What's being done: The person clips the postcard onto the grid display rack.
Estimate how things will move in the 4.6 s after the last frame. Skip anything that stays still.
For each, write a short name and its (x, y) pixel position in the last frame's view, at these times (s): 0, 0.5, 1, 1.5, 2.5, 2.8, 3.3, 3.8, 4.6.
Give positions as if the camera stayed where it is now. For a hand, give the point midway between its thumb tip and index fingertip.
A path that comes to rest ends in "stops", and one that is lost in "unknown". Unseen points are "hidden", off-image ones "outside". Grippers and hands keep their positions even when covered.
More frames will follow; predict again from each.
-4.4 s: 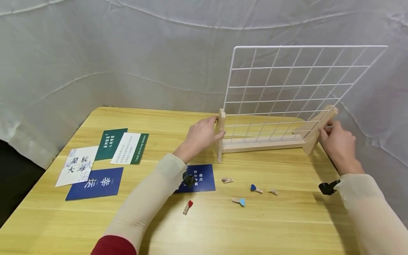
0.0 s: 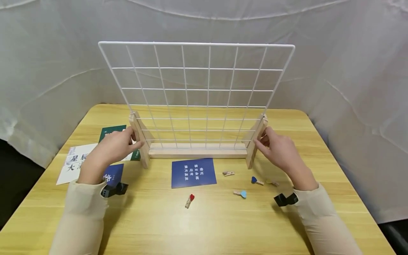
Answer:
left hand: (141, 142) (156, 150) (173, 154) (182, 163) (188, 168) (188, 168) (187, 174) (186, 176) (188, 169)
right hand: (259, 140) (258, 144) (248, 147) (235, 158) (224, 174) stops

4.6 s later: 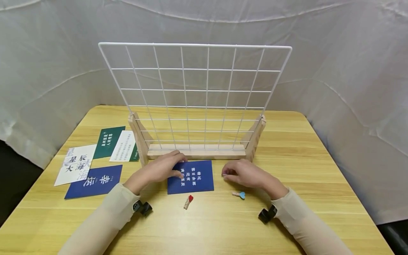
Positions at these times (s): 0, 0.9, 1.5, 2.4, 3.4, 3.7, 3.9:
blue postcard with four lines of text: (191, 177) (188, 173) (189, 163) (187, 147) (179, 132) (175, 126) (172, 122)
purple heart wooden clip: (225, 176) (226, 174) (225, 171) (226, 164) (220, 144) (215, 131) (212, 125)
left hand: (187, 169) (186, 163) (182, 153) (175, 144) (163, 133) (160, 130) (157, 127)
right hand: (224, 176) (225, 176) (223, 172) (225, 165) (219, 144) (215, 131) (211, 124)

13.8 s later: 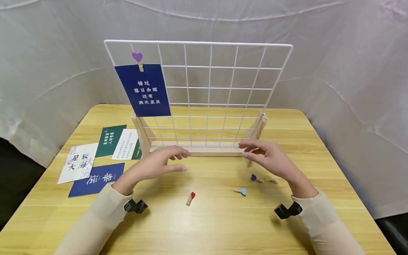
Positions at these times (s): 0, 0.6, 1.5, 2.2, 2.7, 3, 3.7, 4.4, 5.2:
blue postcard with two large characters: (97, 180) (97, 180) (97, 180) (97, 180) (101, 182) (102, 181) (104, 181) (109, 178) (114, 175)
left hand: (190, 162) (172, 165) (129, 165) (115, 169) (114, 175) (114, 176) (119, 173) (122, 165) (120, 156)
right hand: (243, 150) (242, 174) (240, 186) (241, 191) stops

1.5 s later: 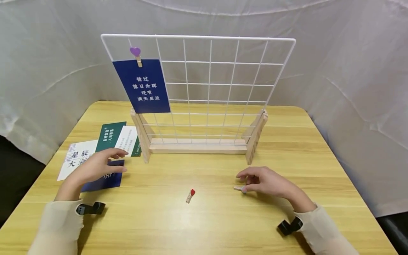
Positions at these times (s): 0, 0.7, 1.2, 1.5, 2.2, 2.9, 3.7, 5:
blue postcard with two large characters: (104, 178) (104, 178) (99, 179) (99, 179) (102, 179) (106, 175) (111, 173) (127, 171)
left hand: (129, 162) (115, 167) (114, 172) (114, 173) (118, 170) (122, 162) (119, 153) (127, 153)

